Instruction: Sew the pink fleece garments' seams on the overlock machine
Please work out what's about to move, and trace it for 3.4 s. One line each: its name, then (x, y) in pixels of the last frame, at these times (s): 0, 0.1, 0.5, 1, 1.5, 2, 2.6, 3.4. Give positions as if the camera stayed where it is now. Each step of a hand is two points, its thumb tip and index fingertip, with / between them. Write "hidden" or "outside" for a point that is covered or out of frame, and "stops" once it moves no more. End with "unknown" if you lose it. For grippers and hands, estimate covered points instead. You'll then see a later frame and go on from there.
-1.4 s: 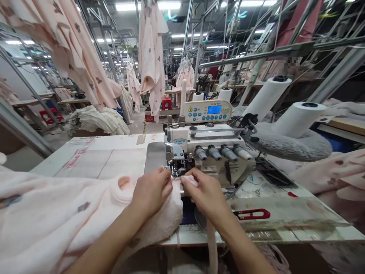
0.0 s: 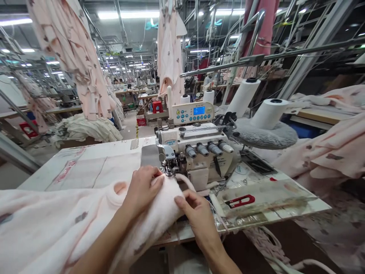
pink fleece garment with bear print: (86, 225) (88, 222) (90, 216) (84, 229) (83, 239) (84, 234) (93, 215) (92, 211)
left hand: (162, 176)/(161, 179) (162, 176)/(161, 179) (161, 172)/(160, 175) (164, 198)/(167, 187) (170, 236)/(179, 222) (178, 240)/(186, 239) (155, 172)/(155, 173) (155, 156)/(152, 156)
right hand: (173, 196)/(177, 204) (176, 198)/(183, 205) (177, 192)/(183, 199) (176, 220)/(174, 213) (178, 228)/(181, 237) (197, 222)/(187, 210) (196, 216)/(185, 220) (181, 186)/(176, 185)

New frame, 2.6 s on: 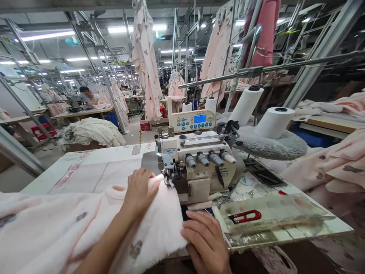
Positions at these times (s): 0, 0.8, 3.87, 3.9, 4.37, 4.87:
left hand: (155, 181)/(154, 182) (155, 163)/(153, 164) outside outside unknown
right hand: (195, 232)/(184, 236) (180, 198)/(175, 196) outside outside (126, 230)/(128, 213) (179, 236)/(180, 234)

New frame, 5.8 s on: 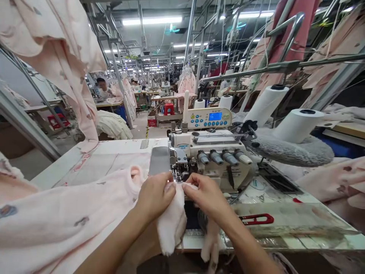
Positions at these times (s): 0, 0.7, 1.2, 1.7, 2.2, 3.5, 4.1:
pink fleece garment with bear print: (86, 217) (96, 210) (97, 216) (108, 208) (103, 217) (103, 209) (104, 210)
left hand: (171, 184)/(172, 188) (170, 178)/(172, 182) (170, 178)/(171, 181) (171, 172)/(170, 176) (170, 229)/(180, 227) (164, 169)/(162, 169) (158, 205)/(176, 186)
right hand: (185, 186)/(187, 191) (192, 181)/(188, 184) (180, 204)/(183, 215) (187, 200)/(192, 211) (185, 231)/(184, 233) (197, 214)/(189, 215) (194, 200)/(189, 200)

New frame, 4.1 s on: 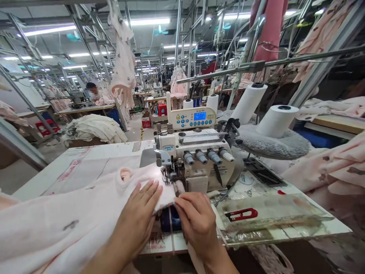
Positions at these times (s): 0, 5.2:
left hand: (145, 209)/(163, 189) (81, 167)/(93, 167)
right hand: (180, 202)/(175, 202) (192, 217)/(188, 216)

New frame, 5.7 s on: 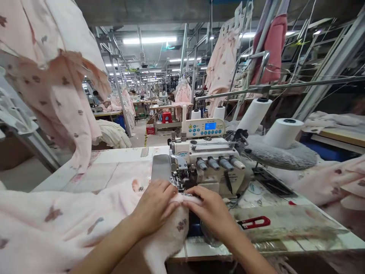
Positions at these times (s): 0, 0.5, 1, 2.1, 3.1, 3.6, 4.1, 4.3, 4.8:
pink fleece garment with bear print: (88, 221) (104, 215) (112, 211) (111, 214) (121, 209) (122, 210) (114, 221) stops
left hand: (178, 200)/(177, 198) (174, 187)/(174, 193) (172, 185)/(172, 192) (172, 185)/(173, 189) (183, 206)/(187, 190) (181, 202)/(187, 191) (183, 235)/(190, 223) (182, 234)/(190, 227) (184, 236)/(193, 237)
right hand: (187, 200)/(185, 197) (190, 189)/(195, 199) (190, 186)/(193, 198) (185, 209)/(182, 221) (190, 204)/(189, 215) (188, 199)/(187, 213) (190, 234)/(186, 232) (191, 237)/(187, 241) (202, 235)/(195, 221)

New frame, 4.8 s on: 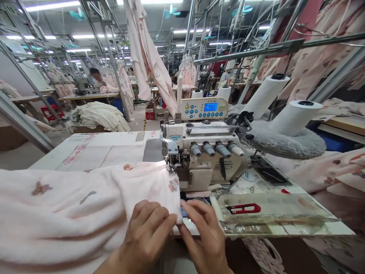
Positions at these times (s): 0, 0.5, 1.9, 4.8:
pink fleece garment with bear print: (88, 209) (99, 200) (60, 240) hidden
left hand: (167, 223)/(176, 224) (158, 161)/(157, 160) (150, 219)/(151, 213) outside
right hand: (186, 220)/(181, 207) (184, 210)/(176, 205) (170, 196)/(166, 204) outside/(87, 270)

